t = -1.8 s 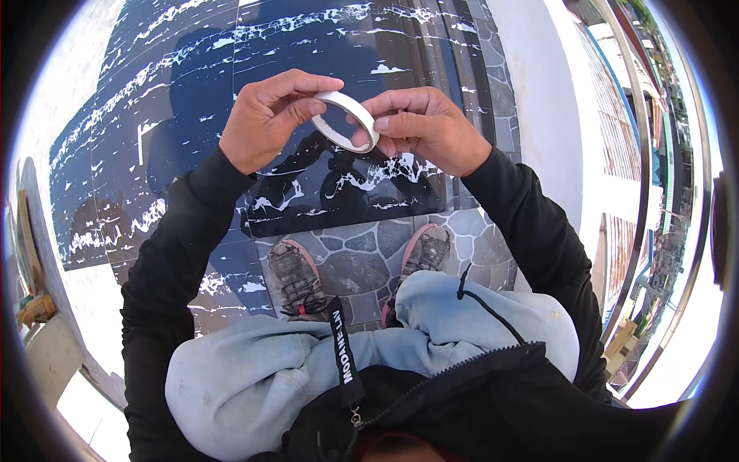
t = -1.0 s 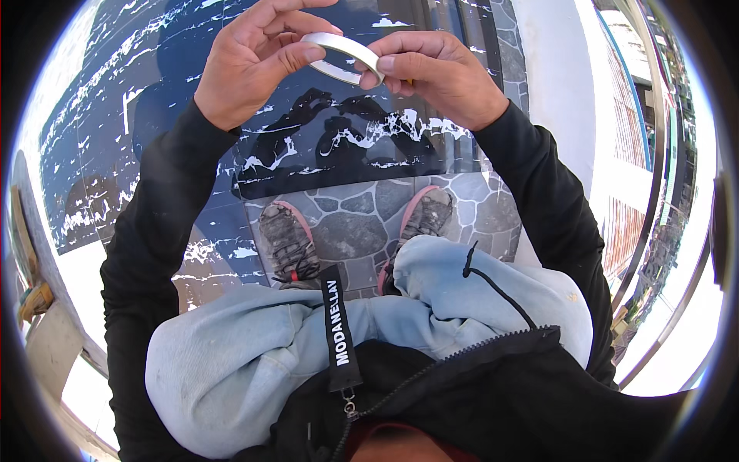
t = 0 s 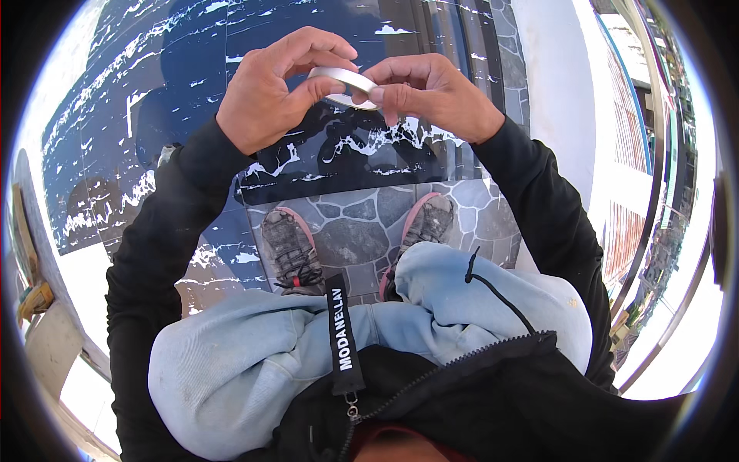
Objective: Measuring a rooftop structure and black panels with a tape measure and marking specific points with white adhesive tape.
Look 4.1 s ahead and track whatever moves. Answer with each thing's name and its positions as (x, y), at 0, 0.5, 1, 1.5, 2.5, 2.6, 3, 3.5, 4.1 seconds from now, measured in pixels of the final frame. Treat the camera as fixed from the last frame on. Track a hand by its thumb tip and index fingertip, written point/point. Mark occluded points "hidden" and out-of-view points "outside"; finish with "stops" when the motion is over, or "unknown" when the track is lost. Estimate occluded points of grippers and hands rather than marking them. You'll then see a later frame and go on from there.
roll of white adhesive tape: (343, 87) (370, 59) (367, 76) (366, 77) (367, 88) (369, 92) (360, 86) (365, 79) (367, 62)
left hand: (338, 85)/(351, 47) (347, 80)/(343, 67) (343, 92)/(344, 74) (343, 93)/(339, 83) (339, 95)/(337, 92) (339, 96)/(335, 93) (334, 91)/(327, 88) (343, 89)/(340, 82) (328, 51)/(320, 58)
right hand: (371, 95)/(363, 95) (361, 96)/(362, 87) (355, 103)/(359, 100) (352, 104)/(356, 100) (350, 114)/(359, 115) (350, 116)/(360, 117) (349, 108)/(354, 106) (349, 99)/(355, 101) (343, 50)/(368, 53)

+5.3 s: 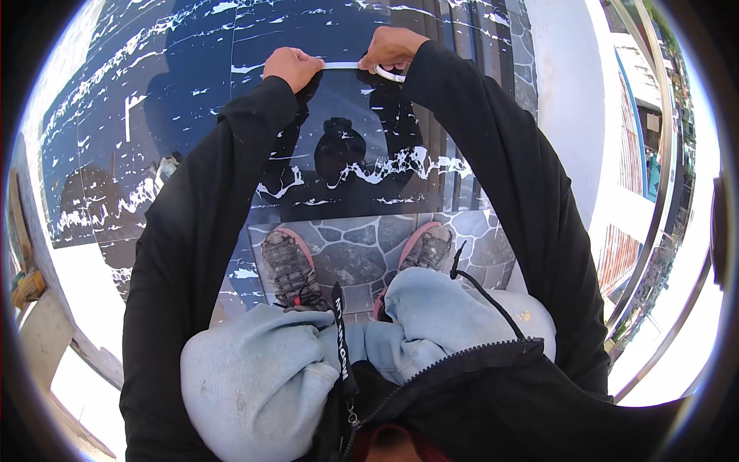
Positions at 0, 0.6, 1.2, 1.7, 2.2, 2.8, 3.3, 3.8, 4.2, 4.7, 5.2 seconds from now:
roll of white adhesive tape: (390, 73) (387, 76) (388, 76) (384, 75) (381, 74) (380, 72) (384, 78) (437, 113) (462, 120) (438, 132) (419, 129)
left hand: (321, 61)/(309, 67) (319, 64)/(307, 70) (321, 64)/(308, 69) (316, 67)/(303, 71) (351, 98)/(346, 64) (343, 97)/(335, 63) (354, 93)/(357, 65) (353, 98)/(352, 66) (339, 105)/(328, 67) (402, 89)/(400, 89) (387, 90)/(380, 92)
right hand: (369, 67)/(378, 67) (375, 71)/(373, 67) (376, 68)/(375, 67) (373, 67)/(378, 65) (373, 66)/(371, 65) (369, 64)/(372, 63) (366, 68)/(370, 72) (422, 92)/(428, 98) (451, 85)/(449, 91) (428, 74)/(409, 104) (418, 70)/(411, 91)

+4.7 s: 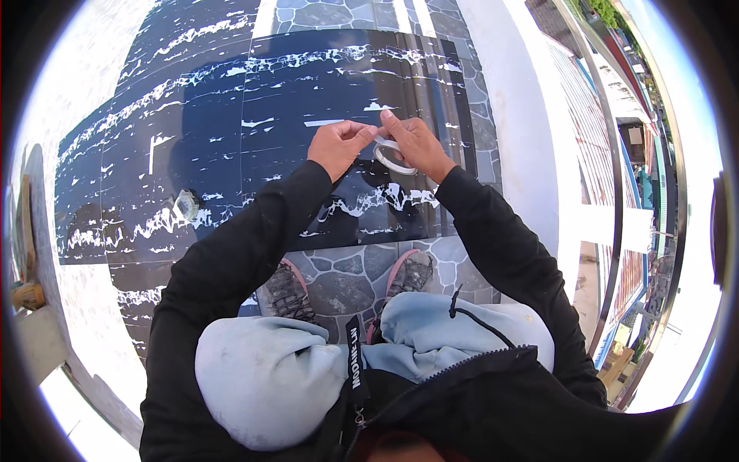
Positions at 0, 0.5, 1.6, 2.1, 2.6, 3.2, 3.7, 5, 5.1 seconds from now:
roll of white adhesive tape: (396, 156) (382, 156) (346, 270) (337, 265) stops
tape measure with green blade: (186, 207) (186, 207) (186, 207) (187, 204) (254, 195) (137, 195) (139, 195) (302, 294) (301, 294)
short yellow pencil: hidden hidden (399, 198) (354, 140) (284, 167) hidden hidden (444, 126) (454, 127)
left hand: (369, 130)/(370, 133) (359, 133)/(355, 137) (350, 266)/(351, 252) (207, 204)/(189, 184) (271, 205)/(267, 154) (151, 194)/(153, 186) (155, 191)/(154, 189) (309, 269)/(320, 277) (305, 267)/(316, 274)
right hand: (385, 114)/(377, 143) (377, 113)/(377, 132) (403, 193)/(389, 193) (342, 150)/(357, 152) (270, 180)/(270, 180) (340, 135)/(345, 137) (341, 148)/(347, 148) (438, 122)/(445, 138) (456, 116)/(459, 140)

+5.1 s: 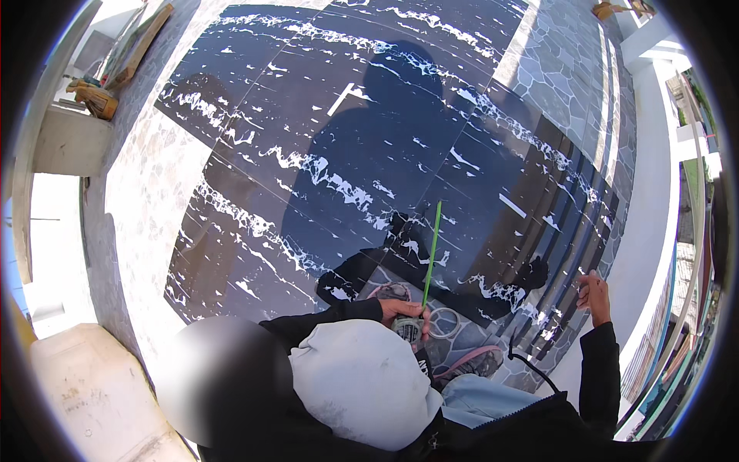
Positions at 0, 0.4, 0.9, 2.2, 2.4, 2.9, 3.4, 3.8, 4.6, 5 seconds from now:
tape measure with green blade: (406, 330) (399, 324) (397, 318) (392, 317) (397, 319) (371, 264) (496, 191) (438, 168) (391, 126) (392, 129)
short yellow pencil: (583, 274) (602, 285) (600, 285) (616, 274) (615, 278) (641, 274) (558, 199) (562, 219) hidden hidden
left hand: (420, 309)/(425, 319) (406, 303)/(411, 309) (405, 293)/(409, 302) (405, 297)/(410, 306) (407, 296)/(411, 305) (397, 249)/(393, 263) (508, 192)/(502, 192) (455, 172)/(442, 168) (396, 125)/(391, 123) (398, 127)/(392, 123)
right hand: (591, 267)/(579, 285) (601, 282)/(594, 291) (596, 293)/(599, 283) (607, 285)/(603, 275) (606, 287)/(601, 282) (630, 291)/(627, 286) (542, 213)/(539, 208) (546, 226)/(542, 222) (558, 227)/(554, 224) (557, 228)/(553, 226)

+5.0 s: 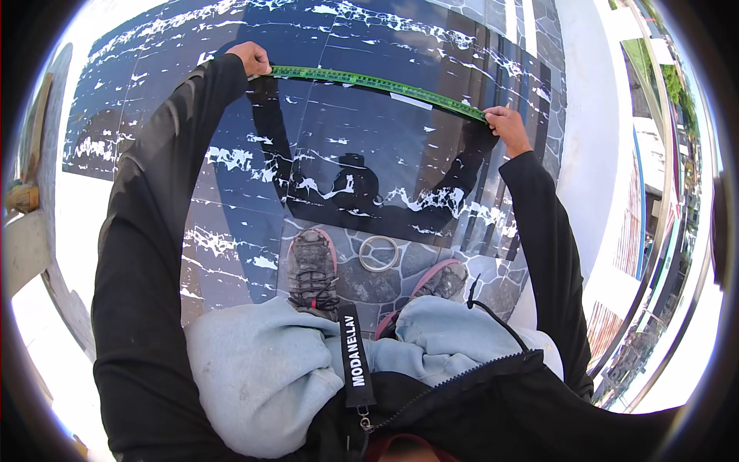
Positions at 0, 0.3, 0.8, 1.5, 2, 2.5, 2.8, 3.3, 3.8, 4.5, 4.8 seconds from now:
tape measure with green blade: (256, 74) (265, 73) (279, 73) (283, 73) (288, 74) (287, 71) (260, 73) (284, 70) stops
left hand: (269, 69)/(263, 68) (277, 69)/(271, 67) (290, 70)/(281, 67) (291, 70)/(285, 68) (297, 71)/(290, 66) (297, 69)/(294, 65) (274, 70)/(271, 69) (283, 69)/(278, 67) (299, 71)/(293, 66) stops
right hand: (488, 114)/(483, 114) (510, 124)/(504, 122) (516, 126)/(511, 123) (525, 133)/(521, 131) (531, 136)/(528, 134) (550, 143)/(552, 137) (557, 140)/(547, 142) (537, 145)/(535, 144) stops

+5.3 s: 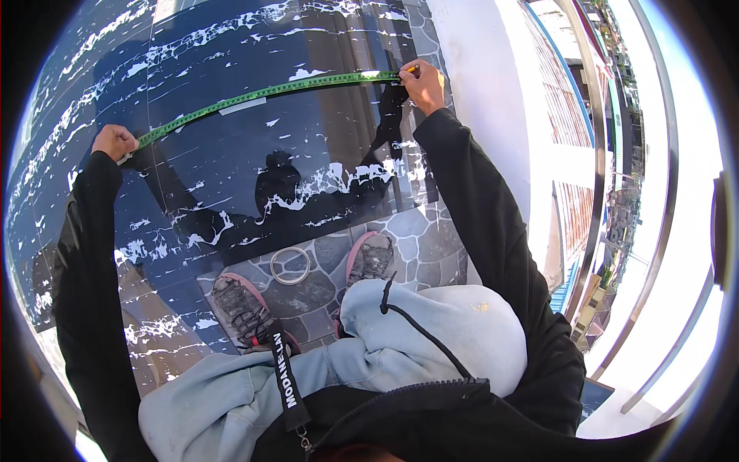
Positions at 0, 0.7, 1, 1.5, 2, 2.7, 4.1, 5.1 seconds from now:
tape measure with green blade: (125, 154) (126, 154) (116, 175) (202, 232) hidden hidden hidden (257, 284)
short yellow pencil: (412, 70) (412, 63) (452, 69) hidden hidden hidden hidden hidden
strip of white adhesive tape: (242, 106) (242, 106) (242, 106) (242, 106) (242, 106) (242, 106) (243, 107) (283, 104)
left hand: (133, 145)/(130, 146) (133, 143)/(130, 145) (130, 153)/(128, 155) (217, 217)/(216, 218) (275, 292)/(278, 266) (273, 296)/(278, 271) (278, 269)/(276, 243) (254, 86)/(251, 74)
right hand: (401, 74)/(402, 72) (409, 64)/(409, 64) (453, 65)/(445, 62) (304, 87)/(298, 88) (271, 98)/(270, 97) (271, 101)/(270, 99) (268, 96)/(276, 92) (308, 93)/(310, 95)

